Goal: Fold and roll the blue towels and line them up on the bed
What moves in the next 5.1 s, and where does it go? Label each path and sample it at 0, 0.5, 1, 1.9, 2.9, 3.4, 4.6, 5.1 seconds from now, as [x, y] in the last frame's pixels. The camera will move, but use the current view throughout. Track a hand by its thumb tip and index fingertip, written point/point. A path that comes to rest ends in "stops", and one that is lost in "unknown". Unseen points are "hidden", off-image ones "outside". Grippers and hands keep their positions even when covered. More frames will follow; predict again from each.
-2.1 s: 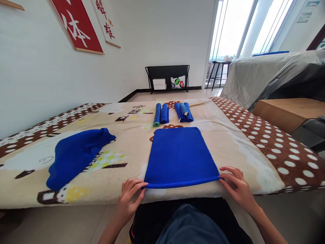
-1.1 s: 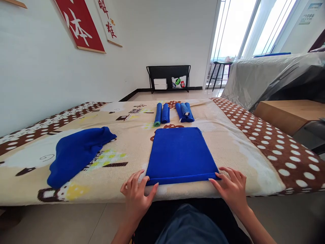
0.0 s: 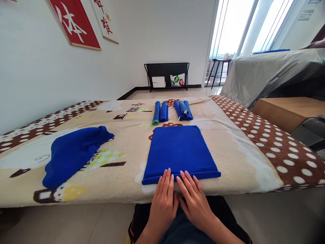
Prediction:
left hand: [173, 193]/[176, 176] [149, 192]/[154, 179] [144, 183]/[150, 177] [172, 181]/[180, 174] [160, 182]/[161, 167] [154, 174]/[156, 163] [147, 177]/[152, 171] [147, 173]/[150, 170]
right hand: [183, 195]/[179, 179] [213, 186]/[209, 174] [216, 177]/[213, 172] [189, 181]/[179, 175] [205, 175]/[201, 166] [208, 170]/[206, 160] [216, 171]/[212, 165] [216, 169]/[211, 164]

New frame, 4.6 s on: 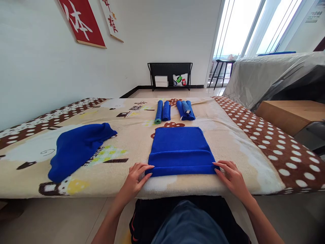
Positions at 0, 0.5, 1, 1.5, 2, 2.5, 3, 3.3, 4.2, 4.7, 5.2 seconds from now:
left hand: [149, 173]/[154, 168] [150, 170]/[152, 168] [150, 175]/[158, 169] [147, 174]/[156, 170] [177, 177]/[185, 168] [170, 174]/[176, 163] [162, 168]/[165, 158] [174, 165]/[177, 159] [160, 158]/[161, 152] [157, 153]/[157, 148] [152, 179]/[159, 170]
right hand: [218, 171]/[214, 165] [218, 169]/[212, 164] [216, 173]/[213, 166] [219, 171]/[216, 169] [191, 177]/[185, 168] [193, 175]/[189, 165] [200, 165]/[199, 156] [187, 163]/[186, 156] [197, 155]/[200, 150] [201, 151]/[203, 147] [213, 176]/[207, 169]

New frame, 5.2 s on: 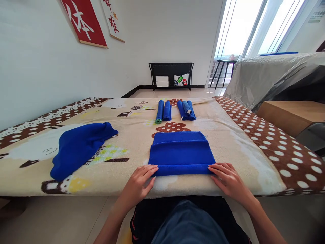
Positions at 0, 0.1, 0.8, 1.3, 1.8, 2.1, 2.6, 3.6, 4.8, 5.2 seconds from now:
left hand: [153, 178]/[160, 170] [152, 176]/[160, 167] [153, 170]/[160, 165] [166, 161]/[165, 154] [171, 158]/[173, 151] [170, 160]/[173, 154] [150, 154]/[150, 148] [148, 175]/[158, 163] [164, 161]/[164, 154] [181, 166]/[182, 159]
right hand: [214, 176]/[208, 169] [213, 174]/[207, 167] [210, 168]/[203, 159] [204, 157]/[202, 150] [193, 155]/[191, 148] [195, 157]/[189, 151] [207, 150]/[206, 143] [217, 170]/[209, 159] [198, 158]/[197, 152] [185, 165]/[183, 160]

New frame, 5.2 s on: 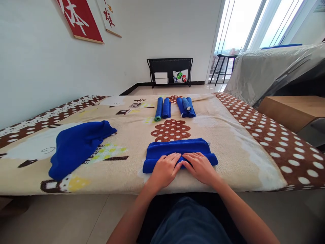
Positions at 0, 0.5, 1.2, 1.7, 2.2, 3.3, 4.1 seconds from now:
left hand: [181, 163]/[181, 156] [177, 158]/[180, 151] [176, 153]/[178, 146] [159, 147]/[158, 140] [155, 169]/[164, 159] [146, 168]/[152, 155] [175, 161]/[179, 148]
right hand: [184, 162]/[183, 157] [183, 156]/[179, 153] [184, 152]/[181, 146] [203, 145]/[202, 139] [211, 164]/[202, 156] [210, 161]/[204, 150] [186, 161]/[178, 147]

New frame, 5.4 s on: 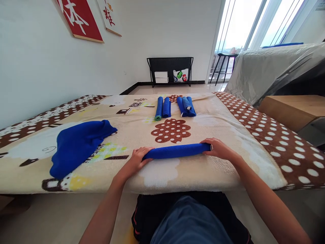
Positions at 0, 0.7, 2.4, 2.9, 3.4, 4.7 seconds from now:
blue towel: [177, 151] [189, 134] [160, 106] stops
blue towel: [80, 142] [80, 142] hidden [156, 136] [165, 138] [164, 137]
left hand: [152, 157]/[155, 149] [185, 174]/[180, 161] unknown
right hand: [204, 151]/[200, 145] [179, 122]/[176, 104] [161, 117]/[155, 111] [177, 114]/[176, 115] [188, 142]/[188, 140] [201, 134]/[199, 132]

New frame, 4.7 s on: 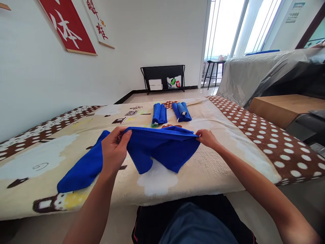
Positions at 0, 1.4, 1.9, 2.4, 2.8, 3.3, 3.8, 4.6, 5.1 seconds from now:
blue towel: [161, 144] [181, 167] [182, 154] [181, 152] [178, 116] [182, 146] [183, 151] [184, 157] [183, 157]
left hand: [132, 131]/[132, 133] [112, 165]/[112, 164] [85, 146]/[80, 143] [98, 141]/[94, 141] [99, 110]/[95, 108] [107, 172]/[107, 170] [95, 188]/[99, 182] [86, 197]/[91, 194] [180, 160]/[184, 149]
right hand: [198, 138]/[195, 136] [252, 146]/[251, 146] unknown

